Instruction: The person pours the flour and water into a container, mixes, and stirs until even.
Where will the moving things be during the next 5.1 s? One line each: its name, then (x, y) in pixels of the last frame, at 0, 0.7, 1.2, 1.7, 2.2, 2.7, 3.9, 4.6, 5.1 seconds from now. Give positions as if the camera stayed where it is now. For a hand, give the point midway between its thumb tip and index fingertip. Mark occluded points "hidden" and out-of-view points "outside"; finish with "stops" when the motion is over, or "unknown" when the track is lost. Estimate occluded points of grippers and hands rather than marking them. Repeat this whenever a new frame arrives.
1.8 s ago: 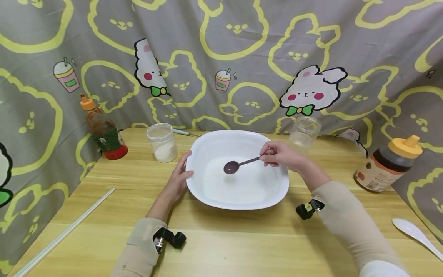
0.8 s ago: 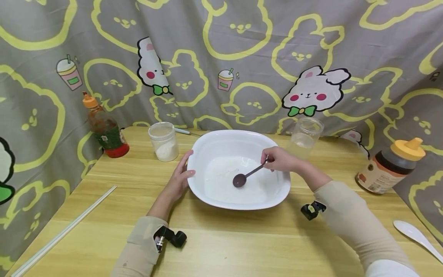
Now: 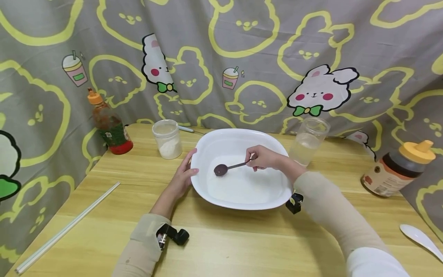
dark brown long-handled spoon: (235, 166) (236, 162) (250, 168) (236, 172) (257, 167) (243, 175) (234, 170) (257, 165) (233, 175)
right hand: (249, 164) (249, 162) (264, 164) (251, 169) (269, 164) (258, 170) (248, 169) (271, 161) (247, 174)

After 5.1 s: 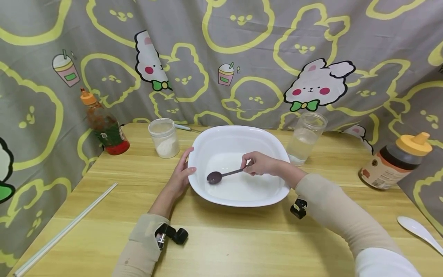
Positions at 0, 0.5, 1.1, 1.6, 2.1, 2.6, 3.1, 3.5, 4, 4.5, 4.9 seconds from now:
dark brown long-handled spoon: (230, 173) (247, 179) (231, 181) (257, 169) (234, 169) (259, 174) (248, 153) (228, 171) (257, 180) (251, 154) (237, 171)
right hand: (245, 171) (260, 172) (247, 176) (271, 163) (250, 169) (273, 167) (261, 155) (243, 171) (272, 171) (264, 155) (253, 169)

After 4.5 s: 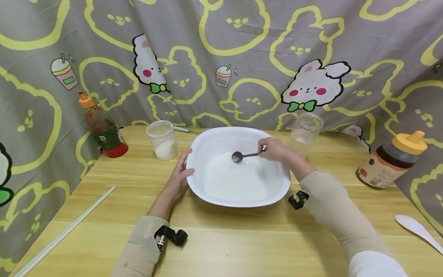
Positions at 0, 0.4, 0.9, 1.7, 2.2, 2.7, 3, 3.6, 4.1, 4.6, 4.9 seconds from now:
dark brown long-handled spoon: (248, 155) (235, 172) (261, 161) (248, 173) (242, 161) (256, 168) (247, 161) (255, 160) (245, 183) (261, 159) (245, 153)
right hand: (262, 155) (251, 169) (275, 158) (265, 167) (257, 162) (272, 163) (264, 161) (270, 158) (262, 175) (277, 155) (258, 155)

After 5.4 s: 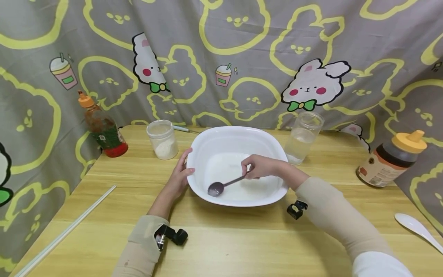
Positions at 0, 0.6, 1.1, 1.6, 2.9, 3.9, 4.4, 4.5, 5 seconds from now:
dark brown long-handled spoon: (230, 182) (262, 162) (239, 153) (232, 181) (244, 160) (238, 171) (255, 161) (248, 162) (256, 171)
right hand: (247, 177) (277, 158) (252, 154) (248, 174) (257, 162) (256, 168) (271, 160) (264, 163) (272, 166)

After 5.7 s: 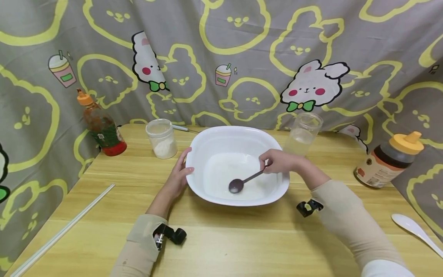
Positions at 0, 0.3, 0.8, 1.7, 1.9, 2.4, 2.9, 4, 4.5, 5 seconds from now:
dark brown long-handled spoon: (249, 178) (261, 160) (236, 155) (266, 166) (260, 156) (226, 172) (260, 180) (239, 187) (261, 158) (236, 172)
right hand: (265, 171) (275, 157) (246, 158) (279, 160) (274, 155) (242, 171) (275, 169) (255, 180) (273, 157) (252, 169)

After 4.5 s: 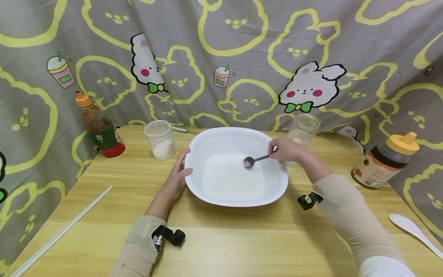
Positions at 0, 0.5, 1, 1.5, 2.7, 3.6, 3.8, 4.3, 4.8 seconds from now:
dark brown long-handled spoon: (260, 158) (234, 173) (243, 161) (255, 178) (259, 160) (259, 168) (249, 167) (261, 167) (238, 175)
right hand: (272, 158) (250, 170) (257, 161) (269, 170) (273, 159) (272, 166) (265, 167) (276, 163) (255, 173)

